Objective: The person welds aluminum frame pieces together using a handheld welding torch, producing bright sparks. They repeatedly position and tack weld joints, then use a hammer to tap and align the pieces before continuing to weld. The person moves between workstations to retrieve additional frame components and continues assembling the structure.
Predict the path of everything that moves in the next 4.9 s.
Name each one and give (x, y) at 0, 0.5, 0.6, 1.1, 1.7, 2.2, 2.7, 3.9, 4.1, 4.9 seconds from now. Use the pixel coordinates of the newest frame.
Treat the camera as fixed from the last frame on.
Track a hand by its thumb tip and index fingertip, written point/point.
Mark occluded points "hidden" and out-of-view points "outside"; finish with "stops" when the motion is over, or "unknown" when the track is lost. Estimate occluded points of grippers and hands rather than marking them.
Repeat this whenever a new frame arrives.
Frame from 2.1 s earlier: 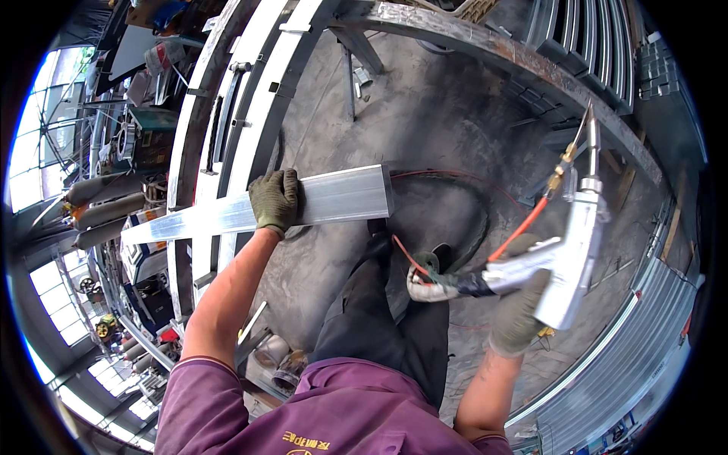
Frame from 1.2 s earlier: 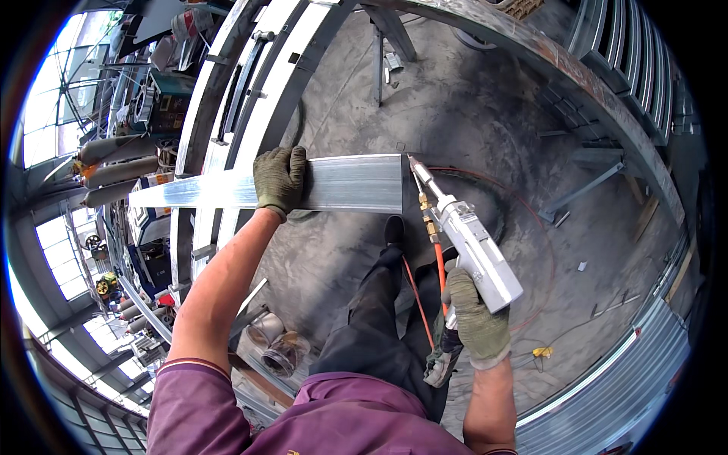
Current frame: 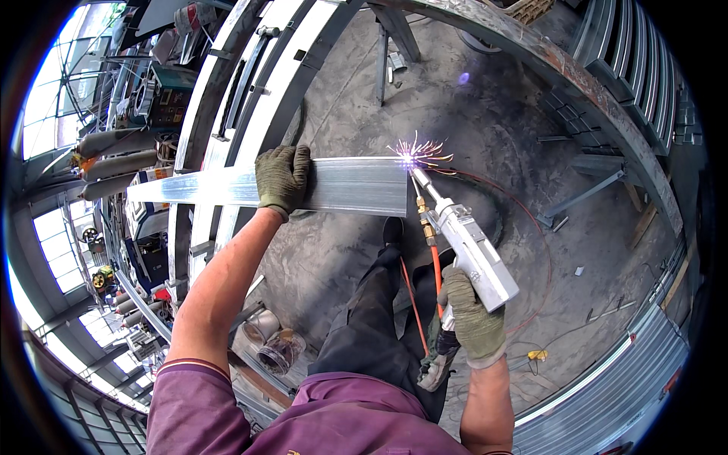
handheld silver welding torch: (469, 247) (469, 247) (469, 247) (469, 250) (468, 255) (468, 259) (467, 263) (463, 274) (463, 276) (461, 282)
right hand: (452, 274)/(445, 275) (449, 277)/(446, 274) (449, 277)/(446, 274) (449, 281)/(447, 277) (449, 286)/(446, 282) (448, 289)/(448, 289) (447, 293)/(447, 290) (443, 304)/(445, 297) (442, 306)/(444, 300) (438, 314)/(442, 302)

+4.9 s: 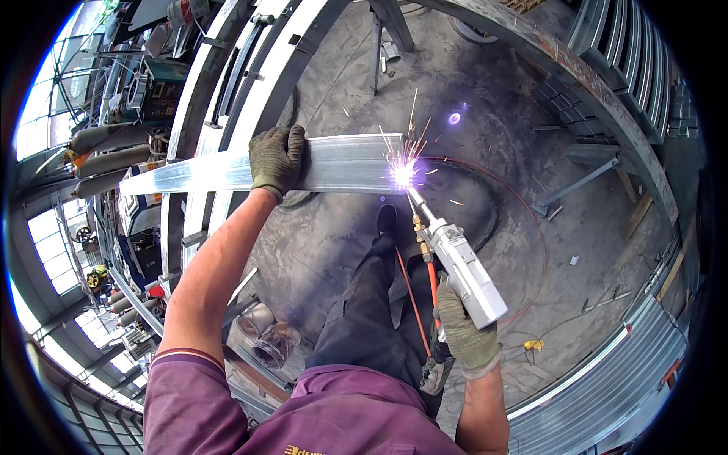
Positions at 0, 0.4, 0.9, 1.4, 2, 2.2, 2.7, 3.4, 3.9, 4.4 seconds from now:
handheld silver welding torch: (460, 263) (458, 267) (457, 272) (457, 278) (452, 281) (424, 295) (570, 241) (571, 5) outside outside
long welded metal frame piece: (245, 171) (245, 170) (245, 170) (246, 170) (245, 170) (245, 169) (234, 170) (219, 168) (223, 157) (217, 163)
left hand: (302, 130)/(294, 141) (301, 131)/(294, 140) (301, 131)/(294, 141) (301, 130)/(293, 140) (300, 130)/(294, 141) (301, 131)/(294, 140) (309, 132)/(300, 143) (325, 149)/(318, 151) (313, 159)/(305, 156) (315, 159)/(309, 157)
right hand: (437, 296)/(441, 284) (436, 299)/(441, 284) (434, 304)/(439, 294) (434, 308)/(439, 298) (428, 310)/(431, 298) (415, 312)/(427, 293) (527, 258)/(541, 240) (547, 27)/(574, 47) outside (477, 14)/(483, 13)

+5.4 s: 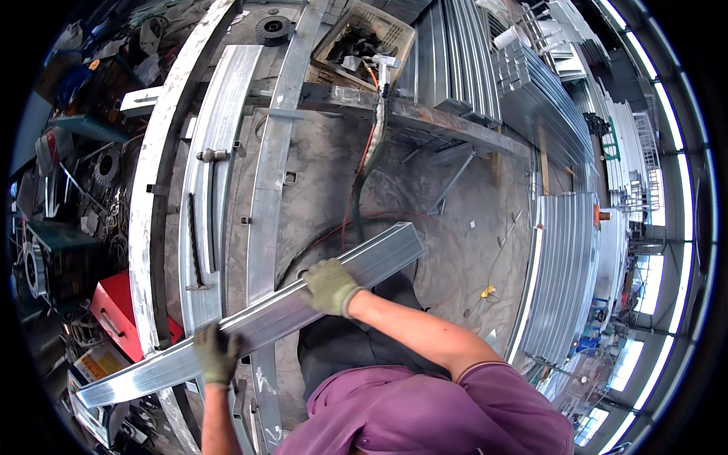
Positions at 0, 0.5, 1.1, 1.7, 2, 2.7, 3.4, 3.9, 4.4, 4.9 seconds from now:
long welded metal frame piece: (259, 324) (277, 328) (392, 303) (461, 248) (478, 223) (518, 196) (541, 176) (550, 159) (556, 133) (556, 118)
left hand: (236, 337)/(217, 326) (215, 358)/(193, 349) (321, 352)/(289, 343) (478, 280)/(454, 277) (508, 248)/(494, 242) (544, 204)/(533, 200) (567, 179)/(558, 172) (565, 150)/(558, 143) (571, 124)/(568, 119) (570, 112)/(569, 107)
right hand: (301, 289)/(312, 280) (307, 312)/(323, 300) (459, 285)/(465, 274) (514, 266)/(505, 264) (515, 243)/(503, 238) (546, 199)/(536, 196) (562, 179)/(553, 174) (574, 164)/(563, 155) (577, 139)/(570, 137) (574, 118)/(572, 119)

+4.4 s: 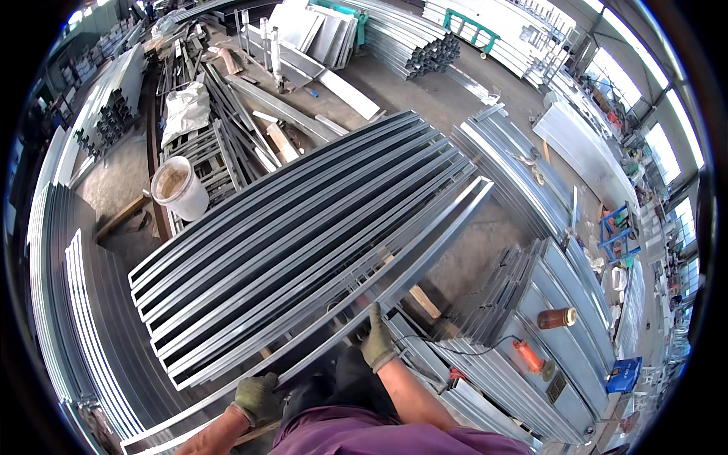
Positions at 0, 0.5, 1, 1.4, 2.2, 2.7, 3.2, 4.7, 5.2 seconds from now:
long welded metal frame piece: (330, 331) (316, 272) (301, 227) (290, 230) (286, 218) (247, 221) (247, 221) hidden hidden
left hand: (288, 394)/(275, 386) (282, 321)/(270, 314) (274, 249)/(266, 245) (265, 231)/(266, 227) (258, 221)/(254, 216) (291, 403)/(292, 402) (430, 378)/(434, 378) (433, 397)/(426, 389) (467, 415)/(470, 396)
right hand: (376, 306)/(360, 313) (339, 240)/(339, 243) (326, 187)/(326, 192) (327, 181)/(330, 186) (324, 169)/(331, 181) (323, 239)/(325, 244) (306, 296)/(313, 293) outside outside

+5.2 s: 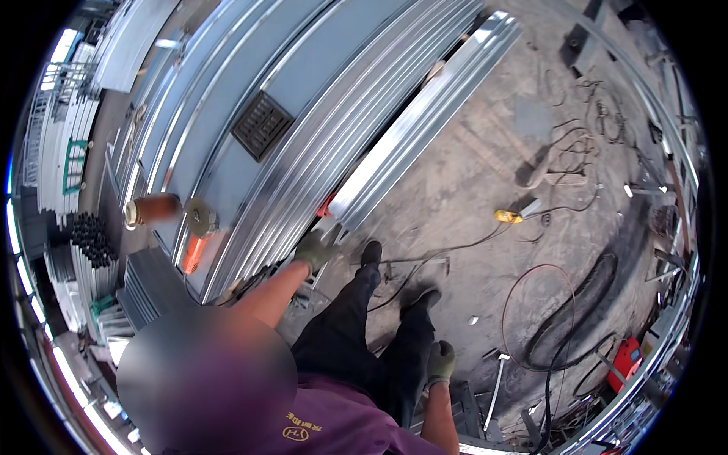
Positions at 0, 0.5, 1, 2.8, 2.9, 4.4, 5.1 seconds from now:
long narrow metal channel rail: (409, 123) (398, 140) (395, 148) (424, 225) (426, 224) (609, 337) (628, 351)
long narrow metal channel rail: (417, 130) (405, 146) (403, 154) (420, 226) (421, 226) (613, 341) (630, 350)
left hand: (339, 247)/(320, 232) (354, 209)/(333, 188) (363, 212)/(341, 193) (431, 247)/(434, 258) (440, 247)/(444, 257) (606, 308)/(603, 325) (630, 349)/(626, 361)
right hand: (437, 343)/(440, 341) (433, 337)/(440, 332) (440, 327)/(447, 320) (476, 395)/(479, 392) (478, 398)/(481, 396) outside (621, 386)/(620, 377)

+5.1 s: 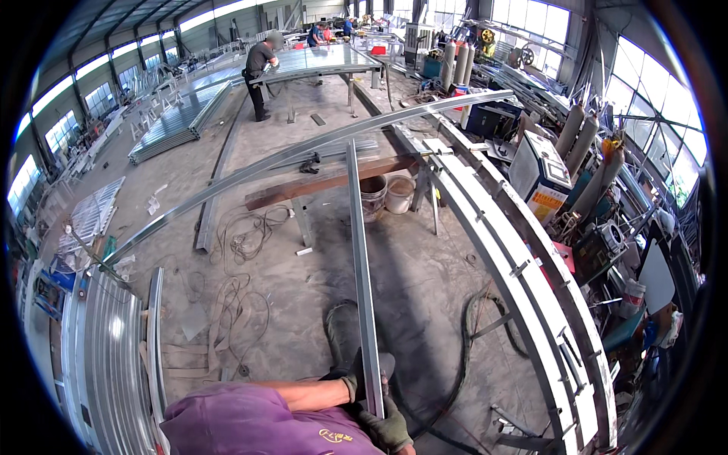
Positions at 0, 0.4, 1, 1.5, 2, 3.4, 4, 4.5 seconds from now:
long narrow metal channel rail: (373, 364) (455, 320) (499, 290) (530, 286) (528, 289) (519, 322) (513, 305) (522, 278)
long narrow metal channel rail: (367, 364) (450, 319) (495, 290) (526, 286) (515, 290) (494, 289) (492, 277) (500, 278)
left hand: (372, 360)/(381, 374) (441, 291)/(460, 310) (502, 274)/(502, 285) (522, 267)/(524, 277) (513, 265)/(508, 278) (488, 243)/(490, 262) (485, 252)/(486, 265) (496, 260)/(493, 275)
right hand: (361, 416)/(379, 399) (446, 364)/(458, 351) (503, 328)/(503, 319) (540, 306)/(534, 303) (542, 310)/(536, 306) (514, 307)/(512, 305) (520, 313)/(519, 311) (530, 290)/(531, 292)

